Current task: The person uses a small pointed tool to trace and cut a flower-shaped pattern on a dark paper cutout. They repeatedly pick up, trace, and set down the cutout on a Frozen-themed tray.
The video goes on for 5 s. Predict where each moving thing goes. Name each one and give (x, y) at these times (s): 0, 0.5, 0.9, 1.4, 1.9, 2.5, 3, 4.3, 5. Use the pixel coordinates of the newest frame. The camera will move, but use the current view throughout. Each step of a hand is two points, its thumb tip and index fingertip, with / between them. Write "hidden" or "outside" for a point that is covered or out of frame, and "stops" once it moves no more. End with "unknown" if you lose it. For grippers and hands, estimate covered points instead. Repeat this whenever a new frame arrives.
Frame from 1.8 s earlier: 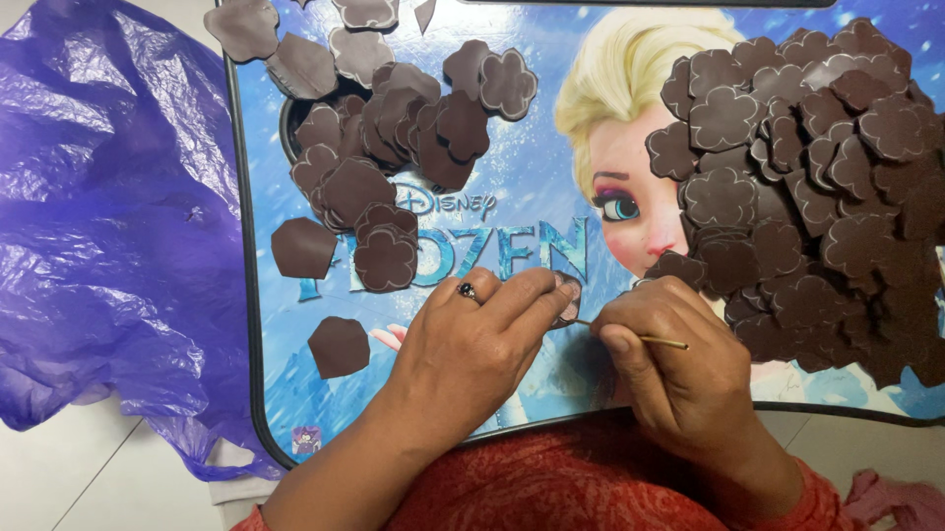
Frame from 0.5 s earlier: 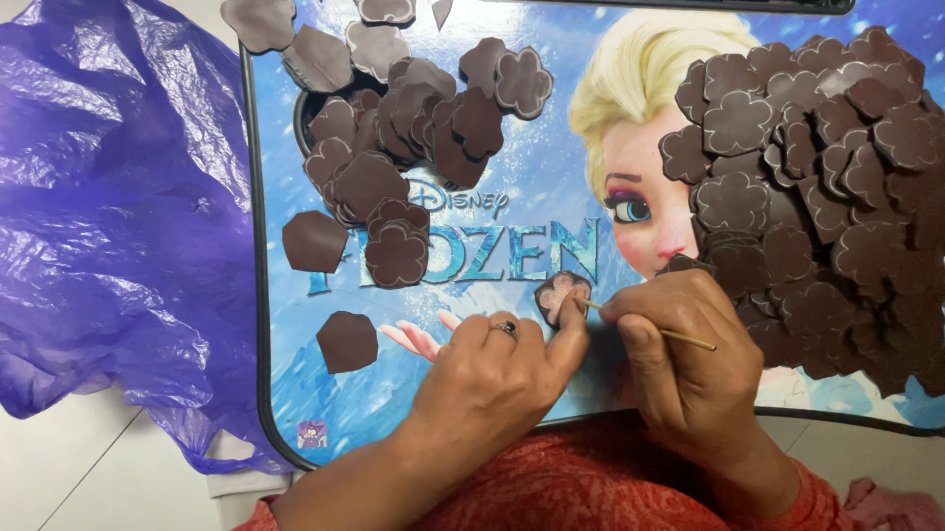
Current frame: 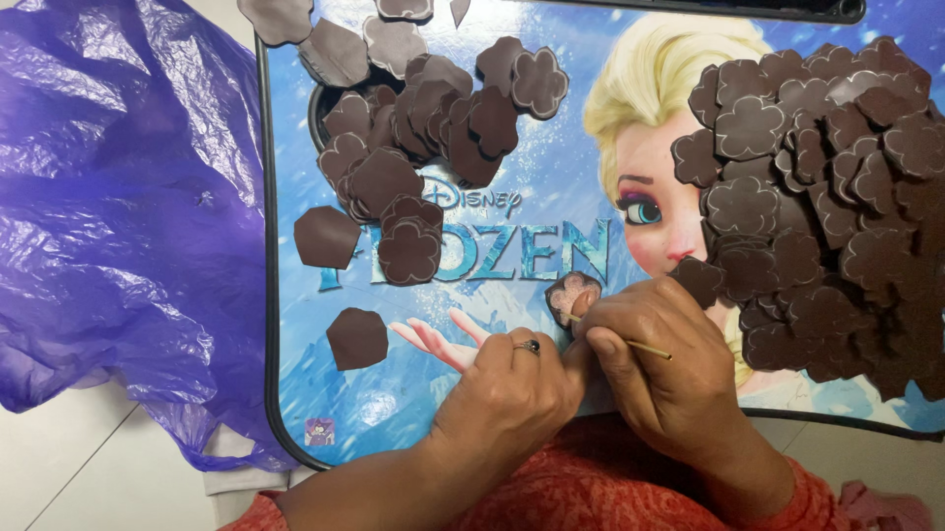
thin yellow pointed tracing tool: (632, 344) (619, 344) (611, 346) (612, 341) (619, 324) (628, 306) (623, 325) (682, 321) (722, 306)
small pink flower template: (577, 299) (573, 299) (572, 298) (570, 299) (574, 300) hidden hidden hidden (665, 291)
dark brown paper cutout: (573, 298) (570, 299) (569, 298) (567, 299) (577, 306) (599, 295) (581, 298) (667, 304) hidden
dark brown paper cutout: hidden hidden hidden hidden hidden hidden hidden (388, 301) (572, 298)
left hand: (543, 357)/(533, 367) (543, 363)/(534, 369) (537, 368)/(526, 368) (538, 363)/(529, 361) (588, 365)/(551, 277) (579, 330)/(586, 281) (470, 235)/(425, 242) (420, 304)/(402, 276) (567, 344)/(551, 260)
right hand: (589, 327)/(591, 326) (580, 332)/(582, 327) (573, 333)/(576, 328) (582, 333)/(582, 333) (654, 297)/(639, 279) (600, 319)/(618, 293) (592, 323)/(609, 297) (672, 322)/(672, 284) (686, 304)/(703, 274)

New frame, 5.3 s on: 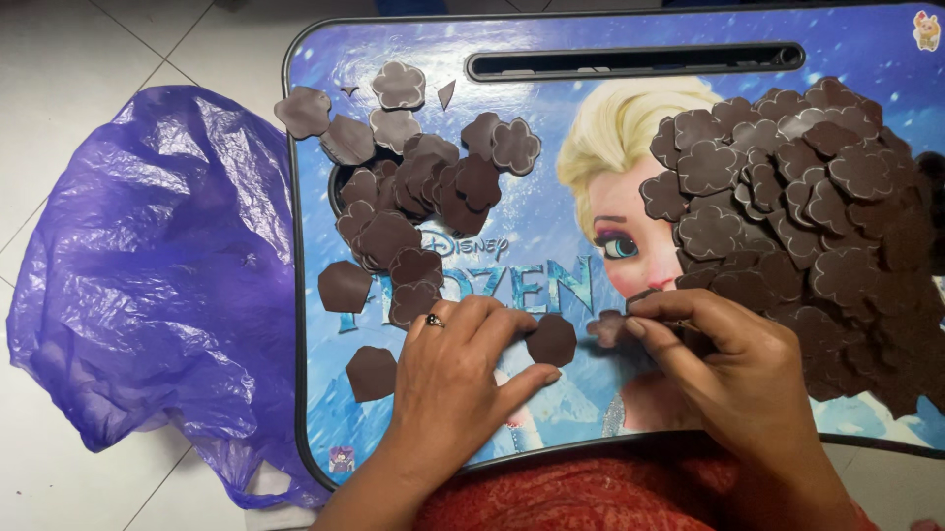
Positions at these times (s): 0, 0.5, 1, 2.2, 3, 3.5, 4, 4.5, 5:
thin yellow pointed tracing tool: (650, 323) (595, 323) (593, 326) (602, 347) (596, 348) (594, 349) (627, 327) (600, 343) (615, 342)
small pink flower template: (608, 329) (547, 339) stops
left hand: (549, 379)/(528, 328) (547, 369)/(523, 325) (544, 369)/(519, 324) (539, 371)/(516, 318) (534, 377)/(516, 321) (535, 378)/(517, 329) (536, 343)/(513, 333) (536, 342)/(516, 332) (536, 355)/(552, 327)
right hand: (642, 327)/(643, 306) (568, 330)/(569, 312) (562, 330)/(570, 317) (566, 363)/(574, 316) (562, 364)/(570, 316) (560, 362)/(565, 315) (595, 334)/(590, 304) (579, 340)/(573, 316) (584, 344)/(585, 321)

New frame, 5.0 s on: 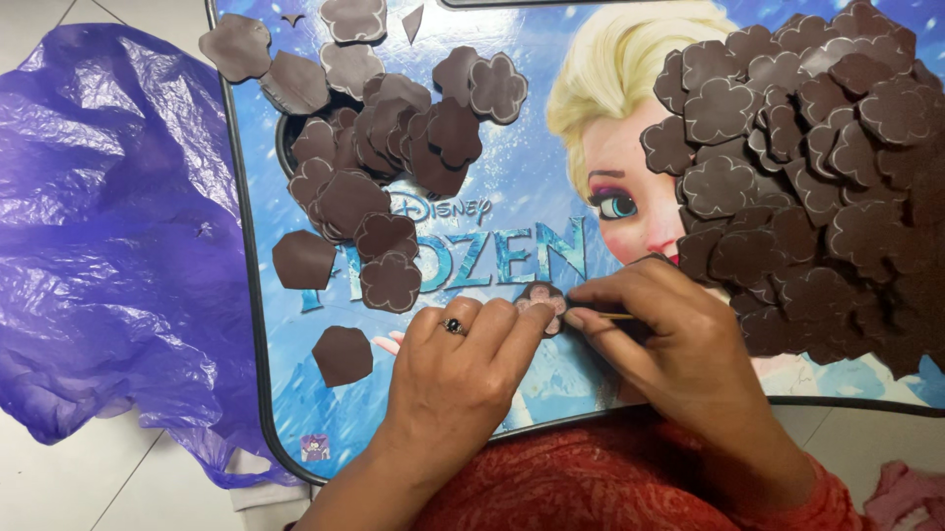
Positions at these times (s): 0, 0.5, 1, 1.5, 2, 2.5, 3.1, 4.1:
thin yellow pointed tracing tool: (614, 316) (714, 315) (594, 345) (574, 348) (558, 331) (554, 320) (557, 318) (562, 318)
small pink flower template: (542, 308) (537, 307) (533, 308) (528, 309) (518, 308) stops
dark brown paper cutout: (542, 308) (537, 309) (532, 308) (527, 309) (515, 310) stops
left hand: (527, 333)/(544, 301) (543, 353)/(535, 299) (517, 366)/(515, 343) (512, 369)/(505, 351) (504, 367)/(500, 339) (503, 367)/(501, 331) stops
right hand: (580, 319)/(581, 293) (687, 291)/(648, 281) (557, 340)/(555, 329) (536, 337)/(540, 328) (516, 321)/(520, 315) (516, 310)/(522, 306) (522, 310)/(528, 303) (525, 309)/(527, 306)

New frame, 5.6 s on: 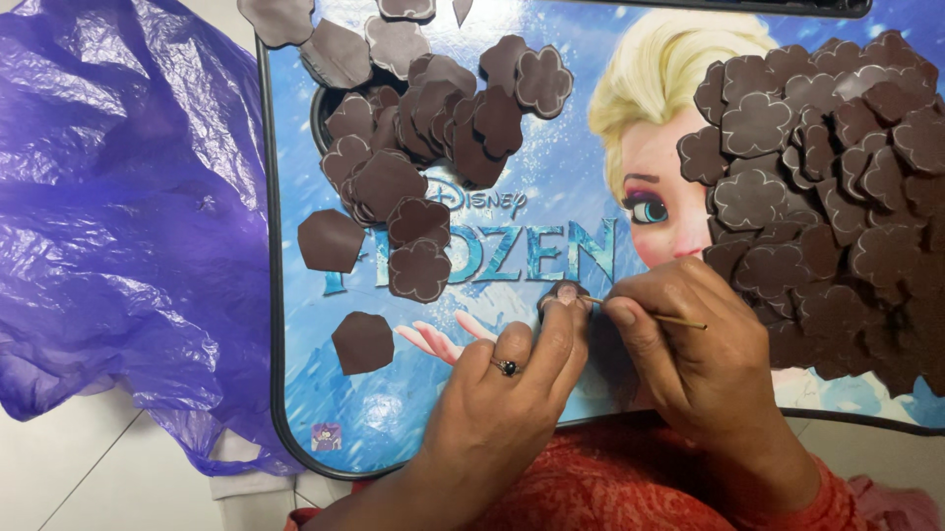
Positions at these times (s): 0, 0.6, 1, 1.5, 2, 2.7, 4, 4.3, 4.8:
thin yellow pointed tracing tool: (650, 314) (664, 336) (668, 330) (670, 336) (668, 340) (644, 352) (639, 360) (645, 357) (669, 358)
small pink flower template: (565, 301) (579, 303) (583, 305) (584, 305) (583, 305) (582, 305) (580, 308) (583, 311) (571, 313)
dark brown paper cutout: (563, 305) (577, 307) (582, 310) (583, 309) (582, 309) (581, 311) (578, 314) (581, 314) (570, 314)
left hand: (544, 361)/(572, 298) (558, 350)/(583, 301) (560, 346)/(591, 302) (570, 341)/(590, 305) (574, 341)/(588, 305) (558, 341)/(586, 303) (554, 337)/(583, 306) (554, 341)/(580, 312) (543, 379)/(566, 320)
right hand: (614, 302)/(620, 303) (627, 322)/(638, 326) (633, 316)/(638, 320) (633, 321)/(642, 324) (629, 325)/(637, 328) (604, 341)/(613, 334) (601, 349)/(606, 341) (607, 344)/(615, 342) (634, 338)/(631, 334)

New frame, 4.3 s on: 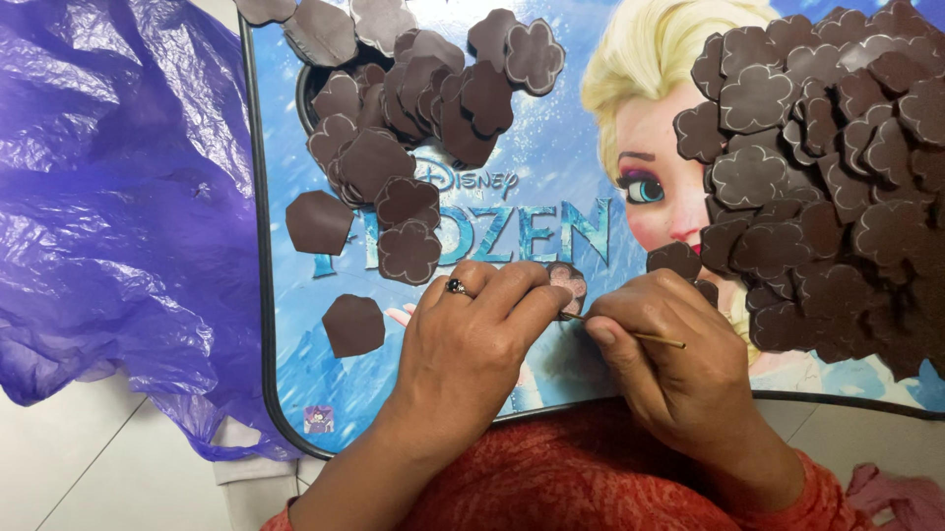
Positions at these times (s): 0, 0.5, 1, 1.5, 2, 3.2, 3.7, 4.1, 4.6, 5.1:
thin yellow pointed tracing tool: (629, 332) (652, 331) (597, 334) (595, 331) (621, 309) (655, 441) hidden hidden hidden hidden
small pink flower template: (567, 286) (556, 289) (550, 289) (548, 289) (578, 316) hidden hidden hidden (655, 335) (631, 290)
dark brown paper cutout: (565, 289) (555, 291) (548, 289) (544, 291) (563, 298) (747, 306) (725, 295) (725, 295) (725, 295) hidden
dark brown paper cutout: (408, 202) (408, 202) (408, 202) (408, 202) (408, 202) (408, 202) (415, 203) (422, 204) (573, 277) (571, 284)
left hand: (538, 318)/(564, 287) (528, 357)/(551, 297) (528, 347)/(521, 345) (524, 345)/(529, 321) (537, 357)/(538, 334) (734, 328)/(747, 310) (536, 186)/(512, 152) (476, 194)/(432, 177) (603, 288)/(583, 251) (597, 322)/(577, 265)
right hand: (591, 319)/(599, 317) (617, 312)/(614, 307) (558, 320)/(563, 311) (561, 320)/(565, 314) (587, 331)/(604, 280) (653, 443)/(655, 419) (636, 397)/(626, 385) (624, 394)/(617, 377) (689, 353)/(668, 304) (658, 296)/(662, 273)

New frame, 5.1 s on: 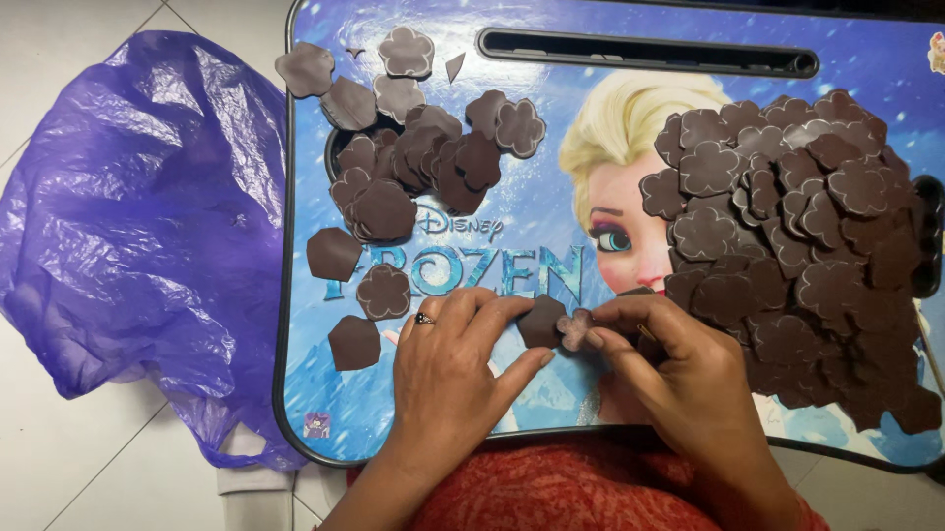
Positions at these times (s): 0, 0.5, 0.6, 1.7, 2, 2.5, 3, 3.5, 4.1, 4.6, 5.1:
thin yellow pointed tracing tool: hidden (582, 319) (601, 319) (593, 329) (591, 332) (593, 336) (604, 335) (601, 344) (602, 347) (600, 346) (662, 340)
small pink flower template: (576, 329) (536, 318) (538, 317) (537, 313) (539, 314) (538, 315) (542, 313) (541, 315) (540, 315) (543, 316) (535, 317)
left hand: (543, 355)/(525, 304) (537, 351)/(516, 303) (536, 348)/(516, 301) (538, 347)/(514, 298) (516, 324)/(513, 307) (517, 324)/(512, 306) (519, 324)/(513, 309) (517, 326)/(515, 312) (516, 326)/(513, 314) (515, 337)/(533, 305) (509, 372)/(530, 321)
right hand: (597, 336)/(602, 316) (553, 321)/(558, 300) (570, 319)/(574, 297) (557, 340)/(563, 297) (562, 342)/(565, 296) (559, 342)/(564, 296) (556, 339)/(573, 300) (557, 342)/(566, 304) (556, 345)/(565, 305) (556, 344)/(566, 304) (633, 329)/(603, 322)

